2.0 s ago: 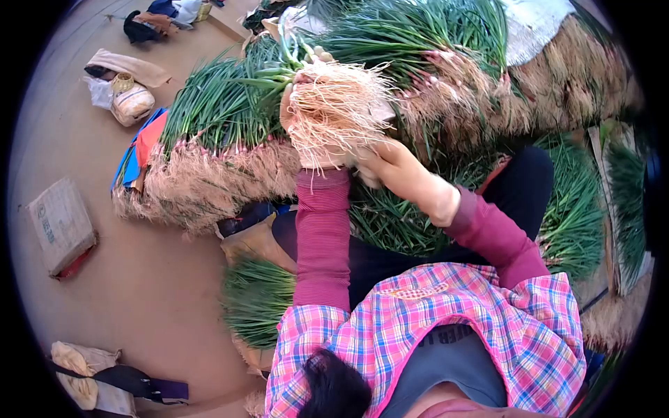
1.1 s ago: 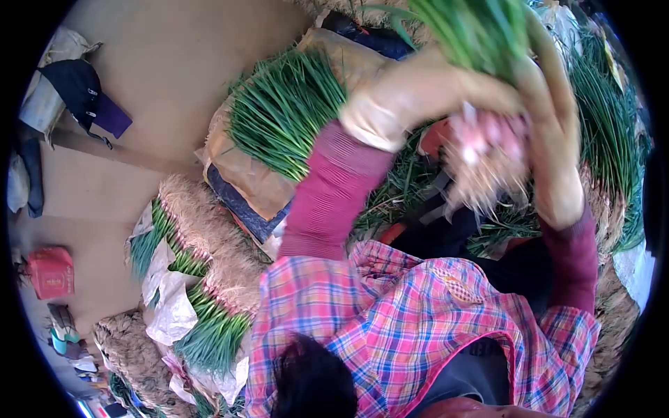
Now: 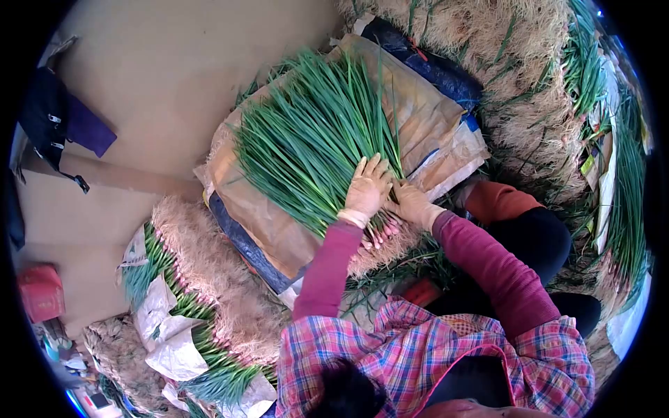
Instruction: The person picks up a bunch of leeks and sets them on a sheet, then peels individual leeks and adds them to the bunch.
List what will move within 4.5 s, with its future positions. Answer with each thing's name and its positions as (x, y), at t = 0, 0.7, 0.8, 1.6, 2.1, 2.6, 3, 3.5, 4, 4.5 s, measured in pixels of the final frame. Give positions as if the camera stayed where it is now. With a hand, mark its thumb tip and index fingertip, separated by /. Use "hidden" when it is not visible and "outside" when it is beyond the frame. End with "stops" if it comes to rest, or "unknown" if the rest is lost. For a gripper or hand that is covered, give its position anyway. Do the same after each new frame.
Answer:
small bunch of leeks: hidden hidden hidden hidden hidden hidden hidden (630, 290) (596, 268) (587, 257)
left hand: (391, 182)/(392, 168) (391, 183)/(392, 168) (391, 184)/(392, 169) (391, 186)/(393, 167) (393, 185)/(395, 168) (384, 178)/(388, 164) (582, 210)/(590, 199) (601, 294)/(607, 297) (577, 297)/(579, 286) (566, 292)/(570, 282)
right hand: (383, 201)/(394, 175) (322, 99)/(319, 99) (318, 97)/(320, 96) (316, 85)/(316, 86) (442, 18)/(431, 20) (552, 282)/(556, 271) (628, 287)/(626, 286) (621, 302)/(624, 299) (583, 292)/(585, 286) (578, 285)/(580, 285)

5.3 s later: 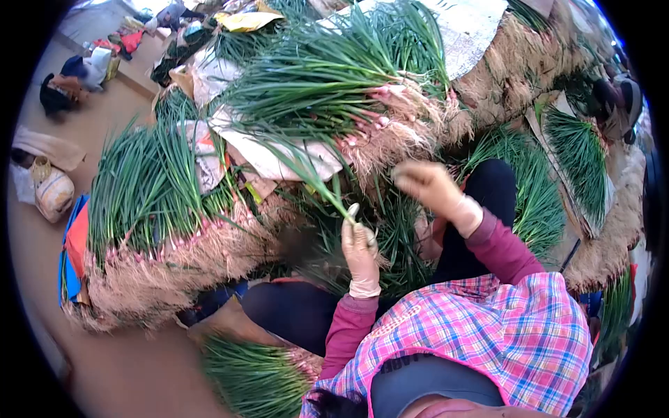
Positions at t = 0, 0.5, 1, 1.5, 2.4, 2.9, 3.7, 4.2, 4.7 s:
small bunch of leeks: (329, 196) (312, 198) (310, 200) (322, 196) (379, 159) (390, 210) (317, 196) (298, 213) (317, 203)
single leek: hidden (382, 53) (383, 81) (373, 125) hidden hidden hidden hidden hidden
single leek: hidden hidden hidden hidden hidden hidden hidden (314, 141) (308, 190)
left hand: (359, 221)/(354, 205) (337, 224)/(337, 208) (330, 225)/(330, 207) (341, 212)/(342, 197) (351, 211)/(344, 198) (312, 186)/(320, 178) (336, 229)/(346, 218) (330, 222)/(331, 211) (337, 227)/(345, 216)
right hand: (405, 172)/(401, 168) (423, 47)/(418, 51) (405, 108)/(394, 92) (387, 163)/(379, 132) (380, 174)/(380, 156) (399, 238)/(396, 226) (344, 168)/(345, 173) (341, 150)/(343, 145) (345, 204)/(339, 194)

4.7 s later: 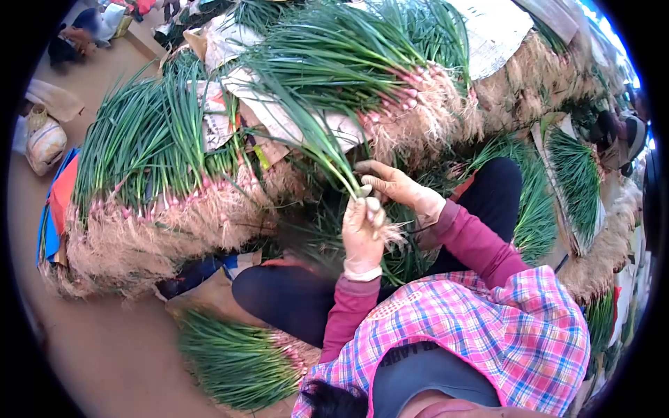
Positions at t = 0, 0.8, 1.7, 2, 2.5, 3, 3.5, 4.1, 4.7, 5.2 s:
small bunch of leeks: (340, 169) (339, 167) (328, 180) (336, 174) (316, 178) (308, 142) (327, 170) (335, 180) (337, 173) (344, 181)
single leek: hidden (362, 110) (321, 166) hidden hidden hidden hidden hidden hidden hidden
single leek: hidden hidden (337, 105) (338, 139) (308, 153) (168, 153) hidden hidden hidden hidden
single leek: hidden hidden hidden hidden hidden hidden (346, 105) (347, 156) hidden hidden
left hand: (358, 197)/(368, 187) (377, 183)/(375, 177) (354, 198)/(354, 184) (367, 195)/(367, 187) (363, 196)/(354, 189) (354, 203)/(356, 194) (363, 186)/(365, 175) (357, 205)/(357, 190) (370, 187)/(369, 178) (372, 201)/(374, 194)
right hand: (365, 177)/(357, 167) (382, 137)/(384, 135) (360, 119)/(363, 108) (354, 167)/(353, 170) (346, 191)/(342, 186) (172, 170)/(186, 164) (381, 132)/(386, 124) (369, 150)/(365, 155) (378, 164)/(378, 161) (384, 150)/(375, 158)

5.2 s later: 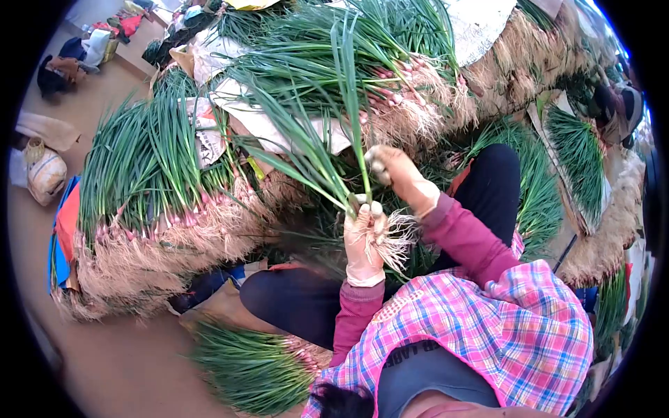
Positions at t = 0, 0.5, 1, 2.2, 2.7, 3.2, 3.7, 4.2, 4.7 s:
small bunch of leeks: (334, 186) (336, 187) (328, 182) (314, 190) (313, 181) (301, 187) (312, 184) (309, 193) (314, 195)
single leek: hidden hidden hidden (457, 67) (333, 126) (325, 147) hidden hidden hidden
left hand: (364, 203)/(366, 195) (364, 204)/(370, 193) (373, 190)/(369, 176) (348, 197)/(352, 184) (367, 189)/(362, 184) (356, 194)/(352, 193) (353, 190)/(352, 182) (347, 198)/(350, 187) (342, 206)/(350, 200)
right hand: (374, 149)/(365, 159) (371, 174)/(372, 180) (374, 91)/(375, 94) (471, 104)/(474, 98) (360, 151)/(365, 154) (408, 72)/(412, 65) (360, 176)/(357, 168) (359, 161)/(354, 163) (332, 172)/(323, 175)

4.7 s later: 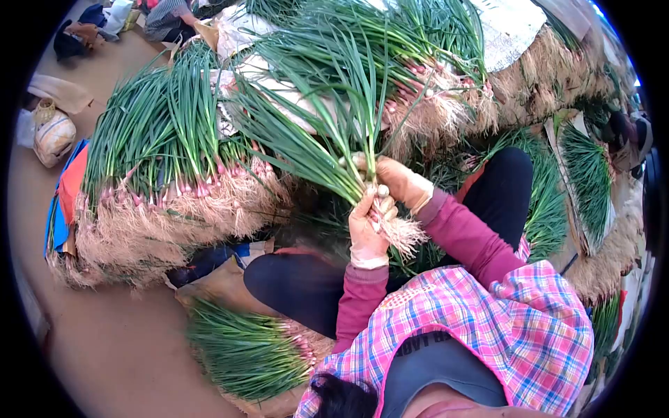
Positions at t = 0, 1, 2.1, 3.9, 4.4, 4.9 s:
small bunch of leeks: (340, 176) (337, 171) (340, 171) (311, 180) (315, 189) (321, 183)
left hand: (367, 189)/(375, 184) (367, 195)/(379, 183) (378, 191)/(383, 188) (354, 209)/(337, 174) (354, 207)/(342, 178) (365, 204)/(354, 181)
right hand: (359, 155)/(349, 157) (378, 168)/(368, 172) (359, 163)/(361, 154) (422, 97)/(418, 92) (393, 170)/(396, 159) (456, 86)/(454, 75)

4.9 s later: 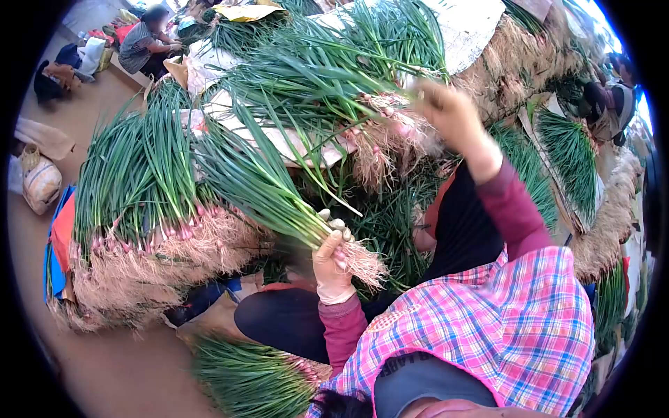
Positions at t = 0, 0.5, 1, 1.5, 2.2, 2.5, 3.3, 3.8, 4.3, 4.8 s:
small bunch of leeks: (293, 216) (305, 205) (309, 204) (325, 199) (313, 202) (314, 213) (272, 249) (276, 232) (305, 211) (296, 213)
single leek: hidden hidden hidden hidden (361, 136) (337, 162) (278, 200) hidden hidden hidden
single leek: hidden hidden hidden hidden hidden hidden hidden (334, 124) (318, 179) hidden
left hand: (337, 231)/(324, 210) (350, 219)/(339, 204) (352, 215)/(339, 197) (370, 213)/(362, 201) (362, 214)/(353, 201) (355, 232)/(348, 216) (313, 274)/(297, 246) (331, 260)/(298, 220) (350, 224)/(342, 211) (344, 221)/(337, 205)
right hand: (411, 100)/(409, 88) (444, 68)/(446, 66) (477, 130)/(479, 118) (358, 162)/(358, 168) (370, 168)/(371, 162) (360, 181)/(354, 189) (336, 179)/(339, 178) (341, 139)/(346, 133) (340, 176)/(337, 181) (355, 157)/(363, 151)

